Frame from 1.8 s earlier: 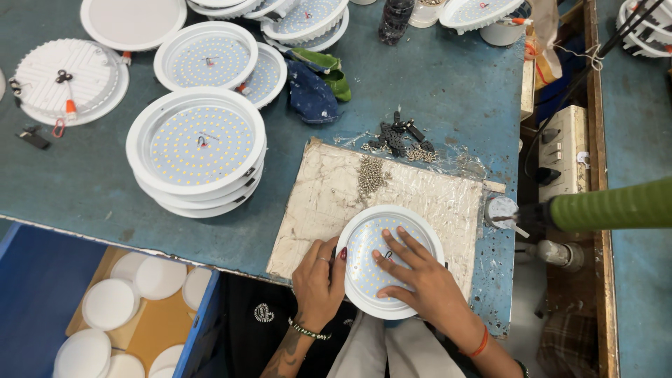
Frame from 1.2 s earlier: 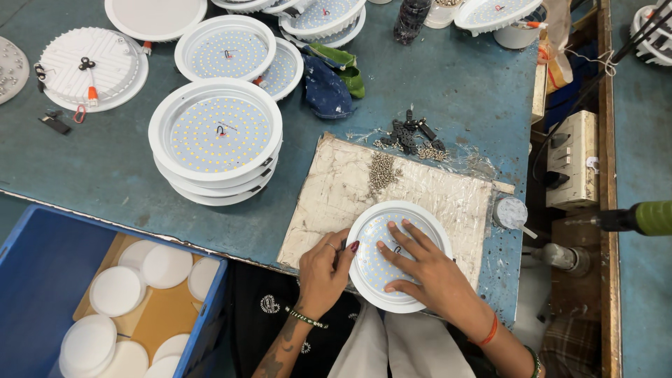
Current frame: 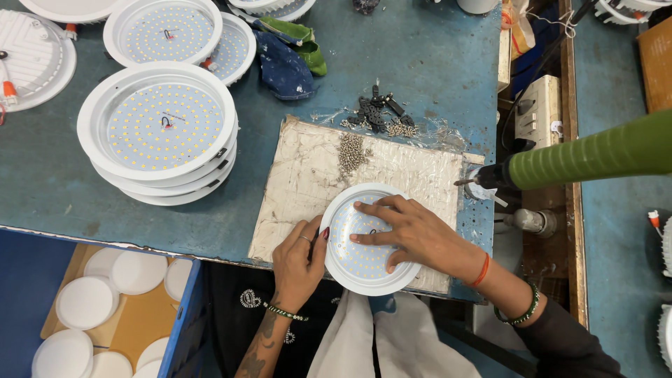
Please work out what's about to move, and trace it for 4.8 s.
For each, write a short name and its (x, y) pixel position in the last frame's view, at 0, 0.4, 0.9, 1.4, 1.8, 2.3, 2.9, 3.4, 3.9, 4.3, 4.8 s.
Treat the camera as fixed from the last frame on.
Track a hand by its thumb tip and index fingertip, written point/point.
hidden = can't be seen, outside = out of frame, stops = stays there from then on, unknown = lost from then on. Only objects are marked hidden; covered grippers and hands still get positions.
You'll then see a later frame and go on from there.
round white LED light panel: (372, 238) (371, 238) (372, 241) (368, 253) (366, 247) (370, 244) (367, 242) (368, 242) (384, 219) (377, 210) (349, 230)
left hand: (322, 233)/(324, 216) (322, 233)/(322, 215) (324, 231)/(323, 214) (339, 211)/(340, 197) (321, 235)/(318, 221) (320, 226)/(322, 212) (329, 232)/(323, 210) (325, 230)/(324, 208) (337, 173)/(318, 138) (336, 163)/(328, 142) (315, 197)/(317, 190)
right hand: (393, 273)/(351, 243) (386, 275)/(350, 237) (376, 281)/(351, 238) (364, 289)/(352, 237) (372, 286)/(346, 244) (369, 286)/(341, 245) (367, 282)/(339, 230) (371, 281)/(339, 233) (387, 234)/(357, 200) (376, 233)/(349, 194) (351, 270)/(324, 222)

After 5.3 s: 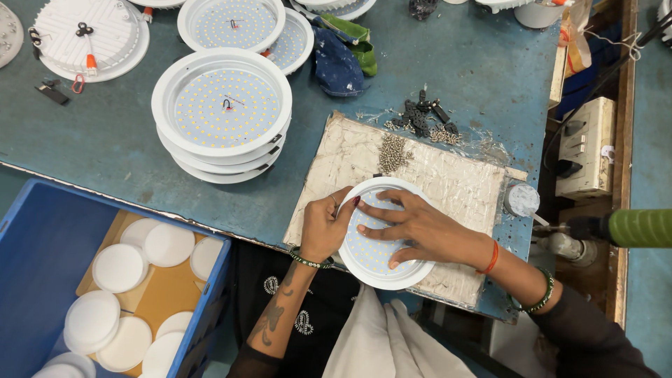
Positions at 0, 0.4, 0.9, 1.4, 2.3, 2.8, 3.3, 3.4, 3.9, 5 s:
round white LED light panel: (386, 232) (388, 232) (388, 234) (387, 234) (386, 234) (386, 236) (385, 237) (385, 237) (406, 230) (425, 227)
left hand: (352, 200)/(356, 189) (353, 201)/(353, 188) (354, 201)/(354, 188) (352, 198)/(357, 188) (352, 198)/(357, 188) (353, 197)/(360, 190) (352, 199)/(359, 190) (352, 200)/(358, 191) (367, 205)/(367, 191) (446, 259)/(457, 212)
right hand: (396, 270)/(359, 234) (402, 271)/(364, 246) (401, 271)/(368, 252) (394, 273)/(360, 250) (391, 273)/(361, 247) (389, 275)/(366, 246) (389, 276)/(366, 246) (389, 274)/(365, 244) outside (482, 228)/(488, 211)

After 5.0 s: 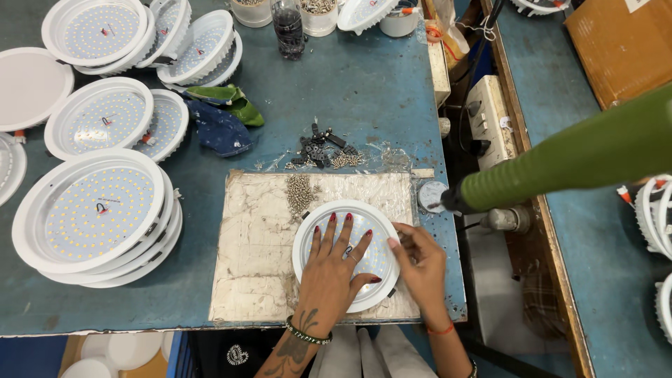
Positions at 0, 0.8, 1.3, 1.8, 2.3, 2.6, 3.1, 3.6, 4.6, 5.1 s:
green electric screwdriver: (572, 155) (572, 155) (572, 155) (572, 155) (572, 155) (572, 155) (572, 155) (572, 155) (526, 170) (484, 197)
left hand: (376, 279)/(370, 232) (369, 271)/(367, 234) (361, 276)/(369, 234) (358, 276)/(368, 235) (365, 275)/(368, 233) (366, 273)/(367, 232) (365, 276)/(367, 235) (335, 249)/(337, 225) (300, 199)/(299, 192) (349, 266)/(347, 253)
right hand: (397, 238)/(400, 220) (388, 241)/(390, 221) (389, 241)/(391, 219) (390, 243)/(390, 222) (390, 243)/(390, 221) (389, 242)/(391, 220) (389, 239)/(389, 218) (481, 220)/(479, 195) (596, 251)/(494, 172) (555, 287)/(442, 213)

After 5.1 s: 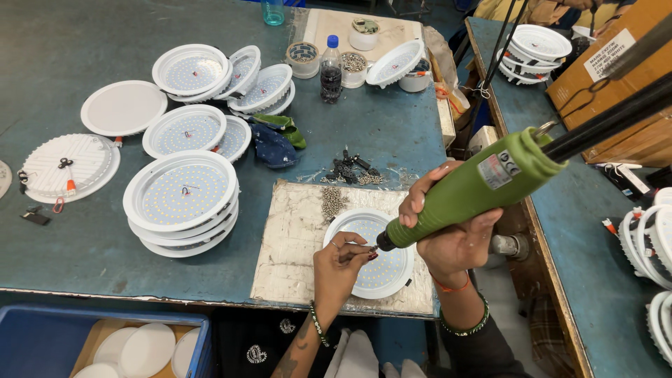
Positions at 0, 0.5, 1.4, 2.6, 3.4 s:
green electric screwdriver: (475, 189) (470, 192) (465, 201) (484, 205) (525, 212)
small metal screw: (366, 249) (363, 244) (389, 236) hidden hidden
left hand: (365, 254)/(364, 242) (370, 249)/(370, 234) (385, 295)/(382, 256) (378, 297)/(383, 259) (373, 299)/(380, 249)
right hand: (508, 212)/(439, 180) (497, 217)/(436, 185) (482, 223)/(444, 193) (516, 224)/(462, 195) (553, 240)/(519, 199)

